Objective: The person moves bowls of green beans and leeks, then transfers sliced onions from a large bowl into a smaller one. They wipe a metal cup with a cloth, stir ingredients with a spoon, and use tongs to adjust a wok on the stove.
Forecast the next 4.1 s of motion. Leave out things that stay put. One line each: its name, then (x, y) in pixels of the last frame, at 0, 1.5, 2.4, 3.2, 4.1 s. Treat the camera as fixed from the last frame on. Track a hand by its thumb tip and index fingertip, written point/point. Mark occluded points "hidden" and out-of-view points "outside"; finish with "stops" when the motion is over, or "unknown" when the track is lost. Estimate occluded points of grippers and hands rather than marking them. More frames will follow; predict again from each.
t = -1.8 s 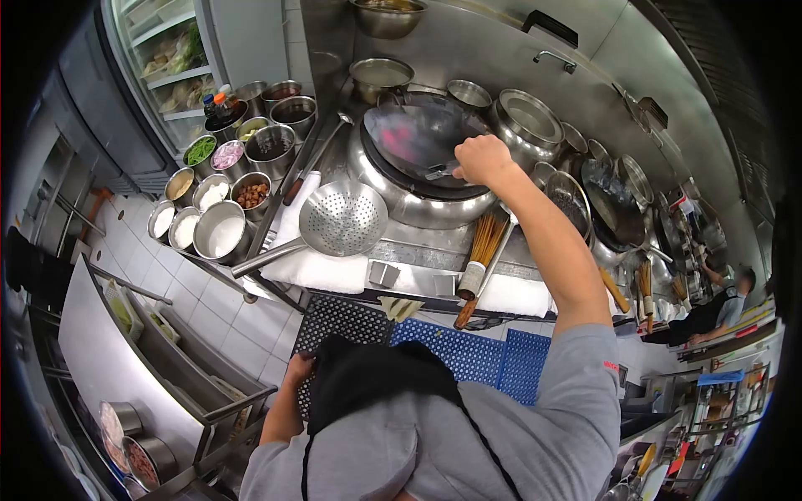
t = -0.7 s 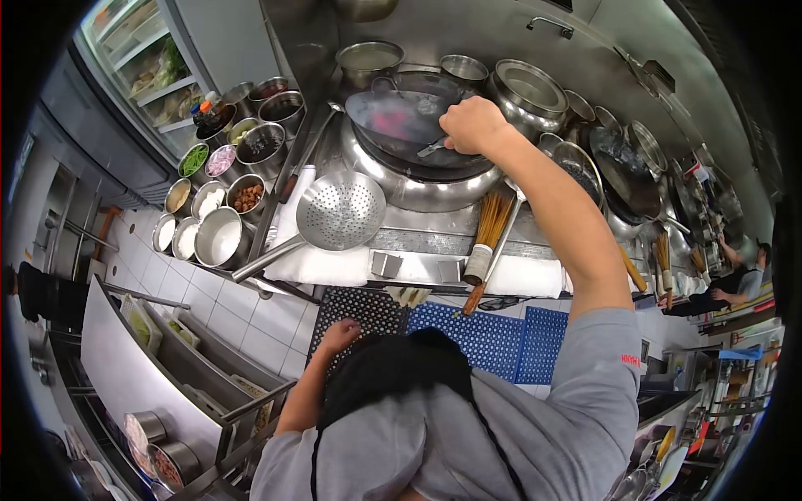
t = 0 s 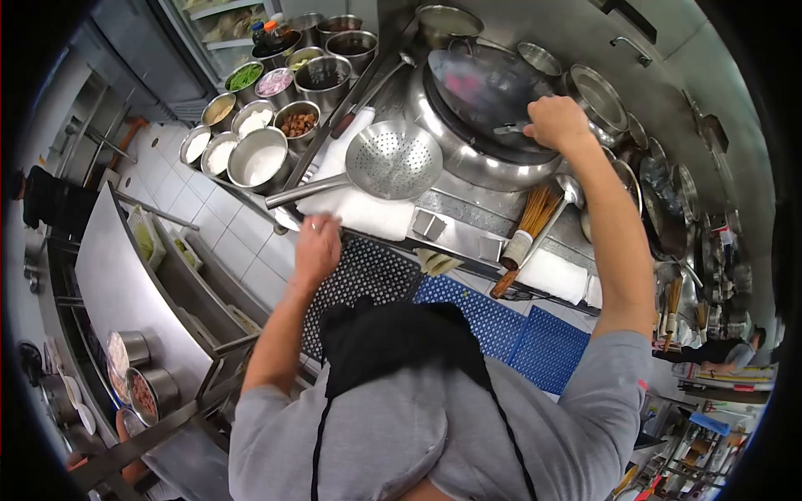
black wok: (491, 94) (493, 97) (498, 99) (508, 103) (505, 104)
metal tongs: (516, 128) (543, 136) (578, 162) (598, 159) (591, 212)
left hand: (336, 235)/(339, 221) (322, 210)/(317, 182) (368, 237)/(372, 215) (377, 253)/(382, 232) (380, 256)/(386, 238)
right hand: (528, 132)/(539, 121) (555, 150)/(571, 142) (580, 171)/(572, 192) (602, 166)/(593, 187) (593, 215)/(583, 227)

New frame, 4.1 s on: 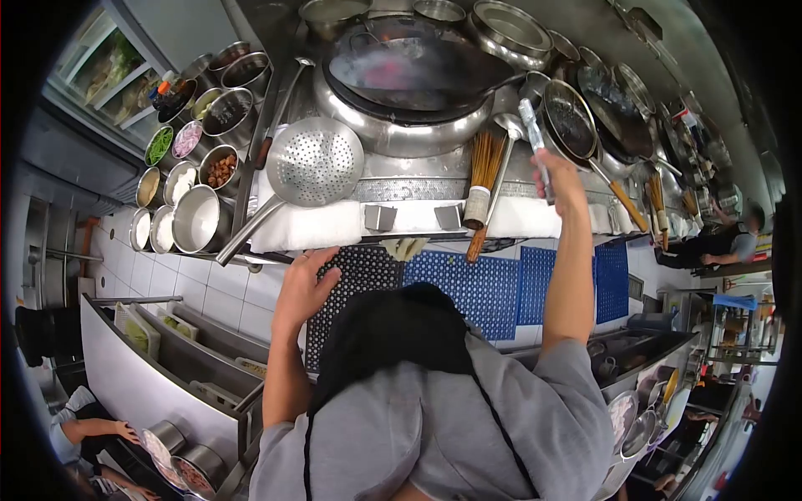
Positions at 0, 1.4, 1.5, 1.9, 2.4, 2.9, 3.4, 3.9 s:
metal tongs: (536, 145) (522, 184) (516, 182) (515, 195) stops
left hand: (336, 271)/(335, 251) (290, 339)/(293, 343) (307, 328)/(308, 322) (360, 313)/(365, 305) (302, 316)/(306, 311) (279, 336)/(283, 333) (274, 337)/(276, 328) (247, 313)/(252, 302)
right hand: (540, 147)/(533, 163) (520, 197)/(531, 197) (512, 194)/(526, 195) (522, 263)/(531, 256) (444, 317)/(443, 322) (403, 300)/(404, 301) (397, 292)/(399, 288) (354, 285)/(360, 293)

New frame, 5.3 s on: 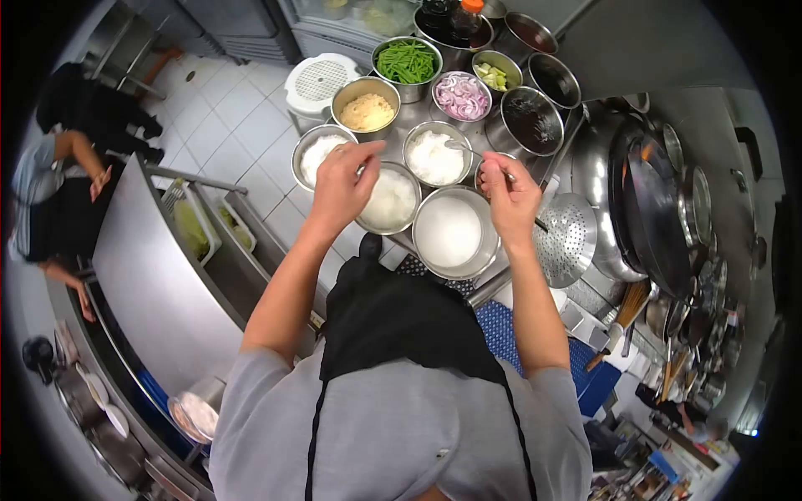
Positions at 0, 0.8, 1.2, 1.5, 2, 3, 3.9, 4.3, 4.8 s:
small long-handled metal spoon: (474, 153) (444, 149) (443, 155) (439, 150) (448, 174) (453, 165) (468, 162) (468, 155) (467, 150)
left hand: (374, 163)/(380, 147) (404, 138)/(413, 128) (405, 135)/(415, 127) (407, 133)/(415, 125) (410, 133)/(418, 125) (408, 132)/(417, 122) (407, 135)/(420, 119) (405, 133)/(420, 118) (408, 140)/(420, 122)
right hand: (488, 164)/(485, 158) (443, 170)/(442, 160) (462, 173)/(458, 165) (454, 164)/(459, 163) (466, 178)/(471, 181) (477, 177)/(476, 177) (487, 168)/(486, 167) (489, 165)/(486, 163) (487, 165)/(492, 163)

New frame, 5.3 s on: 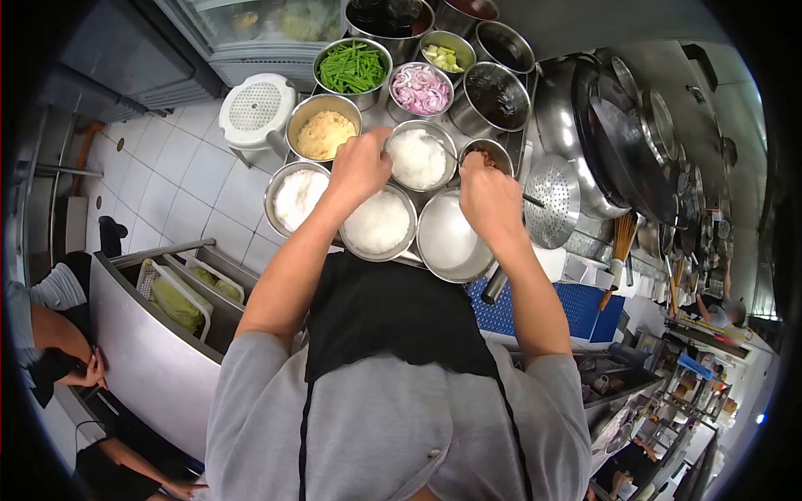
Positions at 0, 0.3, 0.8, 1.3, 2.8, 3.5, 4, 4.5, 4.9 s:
small long-handled metal spoon: (450, 150) (448, 148) (459, 170) (439, 202) (380, 236) (413, 244) (406, 222) (409, 217) (411, 210)
left hand: (382, 152)/(390, 131) (382, 148)/(388, 131) (383, 144)/(388, 130) (331, 234)/(327, 237) (348, 246)/(341, 227) (353, 249)/(338, 226) (352, 252)/(338, 228) (357, 250)/(340, 228) (364, 250)/(344, 229)
right hand: (473, 176)/(476, 177) (474, 172)/(477, 173) (486, 188)/(493, 191) (470, 209)/(475, 208) (405, 232)/(407, 230) (437, 233)/(439, 230) (433, 216)/(431, 214) (447, 216)/(447, 213) (455, 223)/(458, 223)

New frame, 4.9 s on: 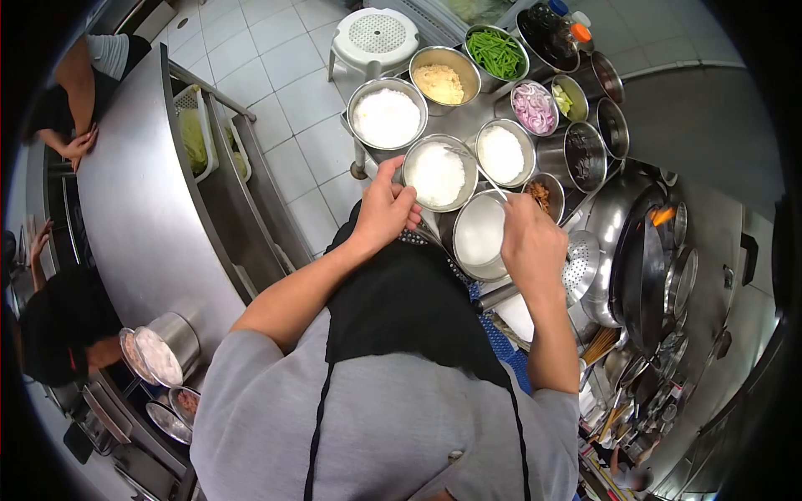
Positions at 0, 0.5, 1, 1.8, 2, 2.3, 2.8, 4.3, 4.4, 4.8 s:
small long-handled metal spoon: (486, 177) (488, 176) (481, 94) (457, 71) (454, 60) (462, 64) (470, 78) (443, 81) (454, 74) (454, 98)
left hand: (412, 189)/(405, 162) (400, 182)/(398, 172) (361, 75)/(365, 66) (430, 53)/(440, 47) (431, 55)/(441, 48) (429, 57)/(439, 49) (429, 53)/(439, 49) (425, 61)/(434, 58) stops
right hand: (513, 212)/(517, 212) (516, 203)/(517, 198) (507, 128)/(504, 110) (474, 91)/(474, 89) (476, 78)/(474, 77) (476, 84)/(479, 85) (487, 95)/(490, 92) (464, 98)/(464, 94) (471, 95)/(471, 90) (476, 109)/(472, 103)

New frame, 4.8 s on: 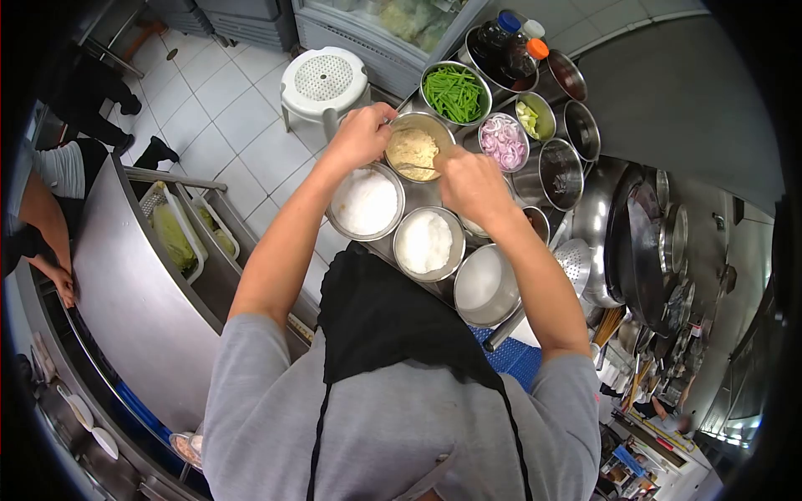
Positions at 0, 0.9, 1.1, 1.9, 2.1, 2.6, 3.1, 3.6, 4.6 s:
small long-handled metal spoon: (425, 168) (447, 162) (447, 153) (452, 154) (452, 165) (458, 180) (516, 286) (543, 404) (583, 392)
left hand: (383, 127)/(390, 118) (383, 129)/(392, 120) (389, 126)/(397, 117) (383, 128)/(390, 120) (384, 129)/(391, 120) (387, 136)/(388, 124) (460, 168)/(467, 152) (576, 393)/(581, 387) (534, 385)/(534, 378)
right hand: (449, 175)/(444, 169) (471, 179)/(469, 177) (465, 174)/(463, 168) (477, 194)/(480, 188) (474, 196)/(476, 192) (479, 200)/(480, 197) (526, 310)/(521, 304) (533, 420)/(536, 410) (574, 403)/(576, 396)

